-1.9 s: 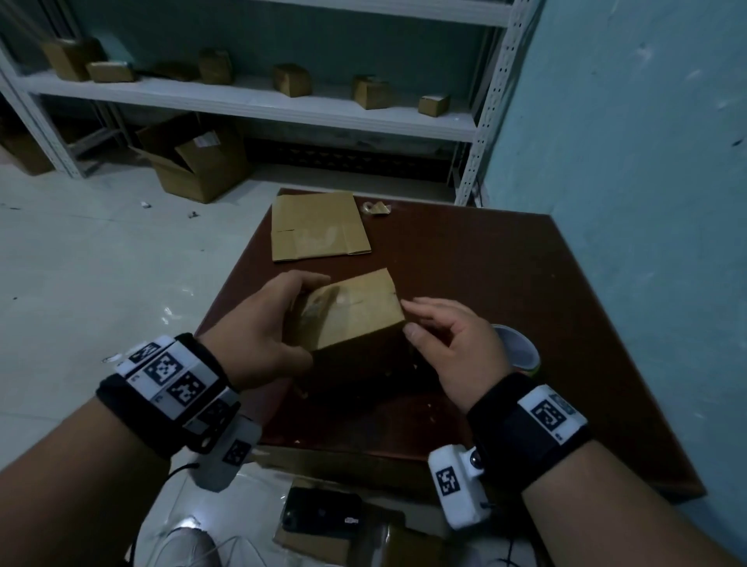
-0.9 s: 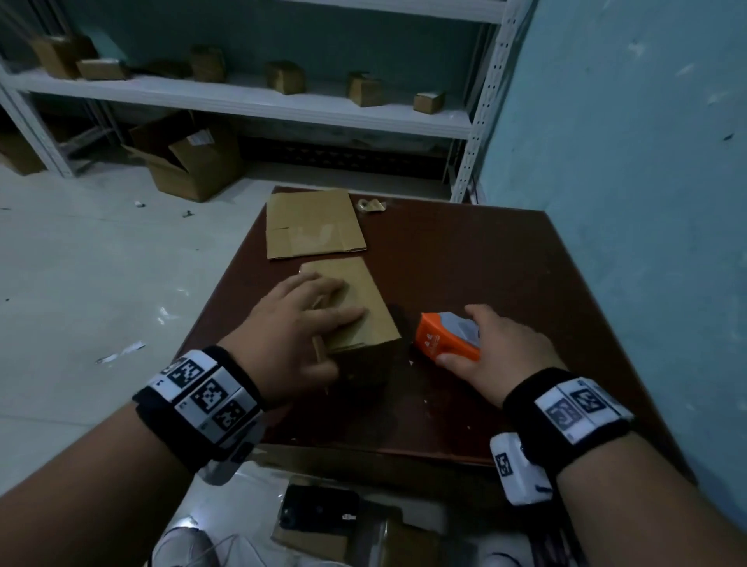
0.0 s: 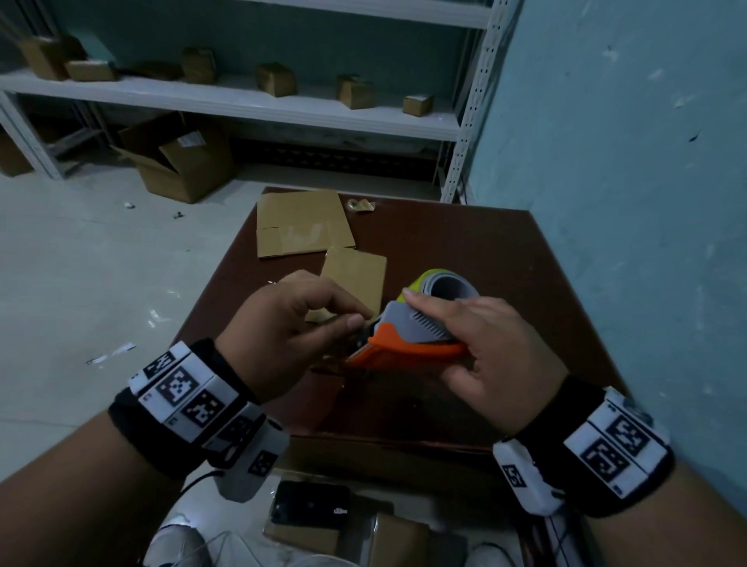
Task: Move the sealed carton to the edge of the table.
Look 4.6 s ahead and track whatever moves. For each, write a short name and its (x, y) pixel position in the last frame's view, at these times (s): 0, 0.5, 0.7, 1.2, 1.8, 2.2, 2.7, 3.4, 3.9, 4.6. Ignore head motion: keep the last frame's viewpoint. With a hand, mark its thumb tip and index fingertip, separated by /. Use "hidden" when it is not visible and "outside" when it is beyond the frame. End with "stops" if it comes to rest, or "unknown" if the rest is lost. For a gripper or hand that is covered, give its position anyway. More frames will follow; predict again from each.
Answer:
small sealed brown carton: (353, 290) (353, 290) (353, 290) (353, 290) (353, 290) (334, 298) (344, 290) (351, 290) (349, 291) (360, 299)
orange and grey tape dispenser: (416, 325) (405, 360) (396, 363) (451, 350) (426, 344) (420, 339) (420, 334) (441, 324) (450, 320) (429, 332)
left hand: (355, 321)/(360, 319) (347, 358)/(347, 319) (330, 347)/(315, 315) (287, 332)/(273, 323) (309, 329)/(301, 313) (310, 327)/(297, 317) (317, 321)/(326, 288) (342, 327)/(358, 307) (349, 325)/(359, 315) (362, 338)/(364, 323)
right hand: (437, 367)/(407, 285) (422, 396)/(399, 309) (409, 405)/(401, 307) (448, 379)/(443, 303) (413, 358)/(437, 312) (406, 353)/(431, 308) (405, 345)/(428, 299) (428, 333)/(447, 289) (446, 320)/(461, 303) (422, 302)/(435, 320)

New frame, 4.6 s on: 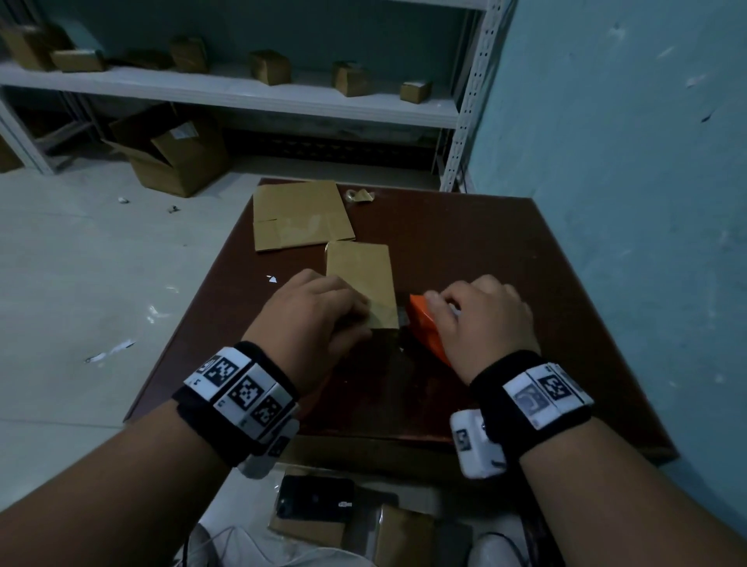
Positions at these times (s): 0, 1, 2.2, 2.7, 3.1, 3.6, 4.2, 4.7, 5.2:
small sealed brown carton: (363, 292) (371, 298) (365, 296) (368, 297) (367, 296) (369, 298) (419, 223) (515, 246) (524, 254)
orange and grey tape dispenser: (434, 325) (474, 333) stops
left hand: (366, 333)/(367, 316) (370, 346)/(376, 310) (360, 345)/(346, 340) (369, 343)/(346, 350) (366, 337)/(339, 349) (341, 334)/(328, 342) (396, 232)/(388, 223) (518, 237)/(508, 250) (502, 239)/(502, 247)
right hand: (426, 294)/(440, 312) (412, 291)/(406, 284) (391, 308)/(387, 276) (404, 302)/(425, 266) (416, 294)/(406, 284) (411, 306)/(398, 298) (488, 223)/(461, 222) (593, 218)/(567, 257) (614, 214)/(607, 233)

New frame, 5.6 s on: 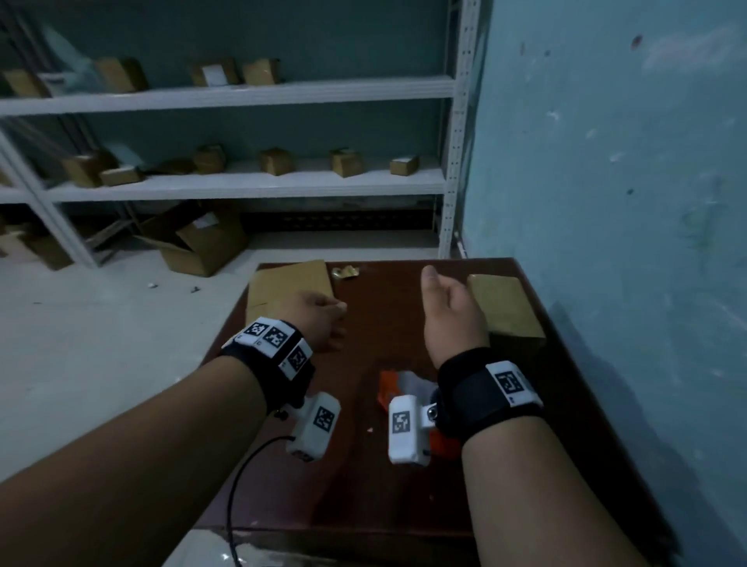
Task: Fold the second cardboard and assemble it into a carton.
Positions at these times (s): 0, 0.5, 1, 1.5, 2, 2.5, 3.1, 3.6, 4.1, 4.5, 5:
foldable brown cardboard carton: (288, 291) (288, 291) (287, 294) (273, 303) (311, 356) (293, 391) (296, 391) (310, 385) (312, 390) (309, 397) (304, 393)
left hand: (342, 307)/(341, 311) (237, 303)/(237, 317) (247, 301)/(247, 311) (219, 318)/(222, 318) (253, 412)/(243, 405) (166, 339)/(196, 342) (232, 346)/(249, 330) (218, 323)/(259, 333) (233, 344)/(264, 351) (265, 393)/(278, 359) (270, 391)/(272, 341)
right hand: (430, 266)/(426, 277) (308, 272)/(316, 308) (317, 259)/(323, 297) (309, 272)/(321, 277) (325, 352)/(347, 351) (316, 393)/(331, 369) (327, 352)/(319, 343) (332, 340)/(333, 356) (326, 359)/(334, 352) (317, 361)/(328, 355) (347, 332)/(331, 328)

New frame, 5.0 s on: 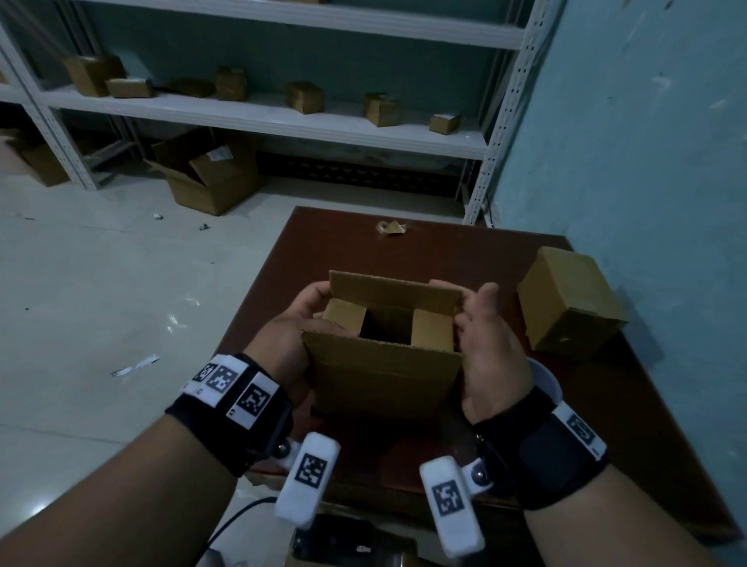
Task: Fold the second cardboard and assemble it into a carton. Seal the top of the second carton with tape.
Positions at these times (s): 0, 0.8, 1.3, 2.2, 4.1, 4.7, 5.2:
foldable brown cardboard carton: (383, 348) (392, 362) (391, 365) (394, 368) (392, 406) (397, 415) (400, 414)
orange and grey tape dispenser: (542, 381) (542, 381) (542, 381) (545, 322) (377, 334) (385, 330) (389, 330)
left hand: (360, 342)/(357, 288) (346, 295)/(350, 309) (373, 314)/(360, 295) (372, 317)/(361, 295) (333, 344)/(339, 333) (390, 407)/(374, 351) (396, 404)/(370, 338)
right hand: (483, 288)/(433, 283) (457, 309)/(421, 318) (436, 323)/(428, 301) (547, 279)/(546, 307) (362, 281)/(372, 283) (375, 285)/(384, 289) (381, 284)/(394, 297)

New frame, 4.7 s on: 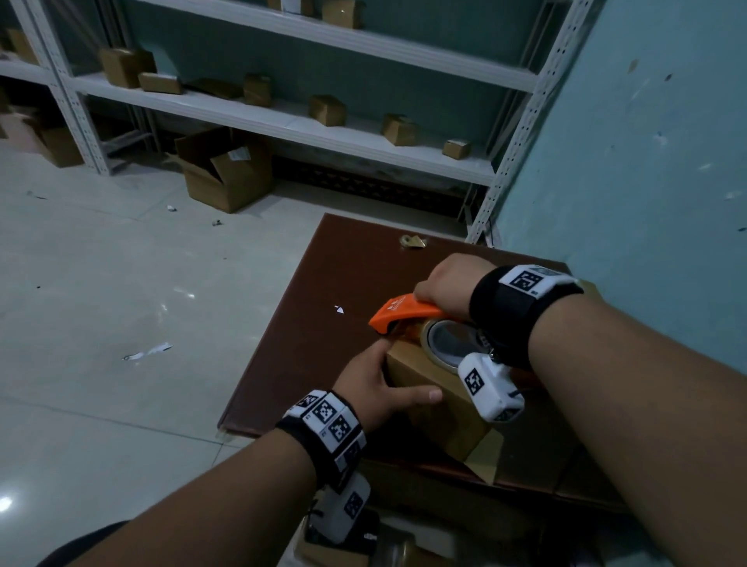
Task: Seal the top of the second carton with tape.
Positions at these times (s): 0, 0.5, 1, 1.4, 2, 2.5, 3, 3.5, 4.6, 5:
foldable brown cardboard carton: (440, 400) (442, 400) (445, 401) (472, 403) (504, 405) (504, 406) (507, 406) (495, 385) (440, 367) (442, 368)
orange and grey tape dispenser: (435, 327) (440, 328) (445, 338) (489, 343) (516, 353) (515, 354) (521, 354) (585, 369) (531, 379) (563, 389)
left hand: (438, 392)/(418, 346) (443, 390)/(415, 335) (438, 394)/(419, 353) (419, 383)/(413, 381) (510, 433)/(478, 351) (515, 417)/(475, 352) (511, 408)/(486, 346) (497, 398)/(456, 319) (455, 396)/(468, 333) (453, 388)/(469, 334)
right hand: (420, 290)/(429, 294) (427, 289)/(438, 301) (421, 297)/(444, 317) (463, 306)/(481, 325) (492, 309)/(506, 331) (488, 309)/(501, 332) (497, 310)/(509, 329) (558, 330)/(560, 340) (510, 344)/(510, 351) (543, 355)/(544, 363)

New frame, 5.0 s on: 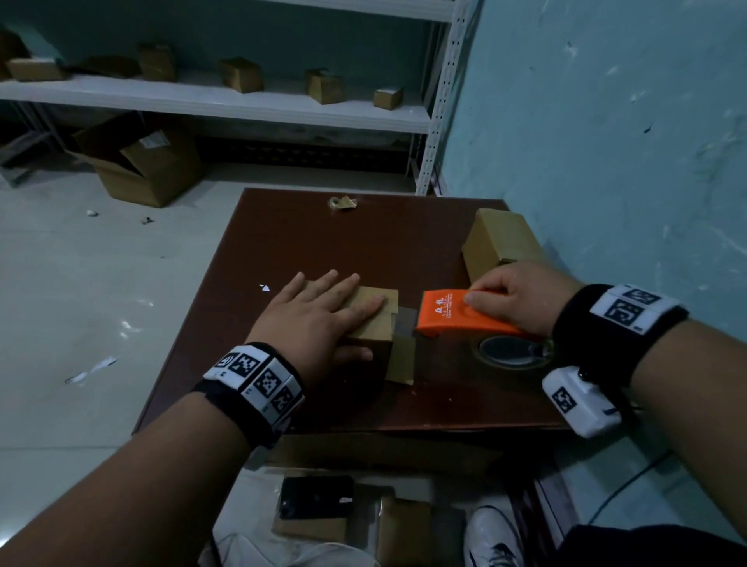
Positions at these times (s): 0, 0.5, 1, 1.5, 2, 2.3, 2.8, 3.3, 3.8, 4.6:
foldable brown cardboard carton: (360, 329) (357, 328) (360, 325) (360, 323) (359, 324) (361, 321) (357, 320) (335, 309) (329, 323) (341, 327)
orange and grey tape dispenser: (483, 325) (437, 313) (449, 309) (439, 307) (444, 317) (462, 319) stops
left hand: (372, 346)/(384, 288) (372, 346)/(383, 288) (373, 343)/(381, 287) (376, 343)/(381, 284) (377, 345)/(382, 284) (378, 345)/(379, 288) (381, 345)/(360, 271) (247, 238)/(262, 245) (270, 265)/(274, 264) (309, 294)/(296, 273)
right hand: (458, 295)/(463, 303) (421, 295)/(439, 300) (430, 299)/(443, 283) (442, 306)/(451, 293) (423, 284)/(423, 324) (401, 288)/(383, 318) (401, 298)/(390, 316) (407, 265)/(402, 264) (364, 293)/(386, 270) (383, 292)/(378, 293)

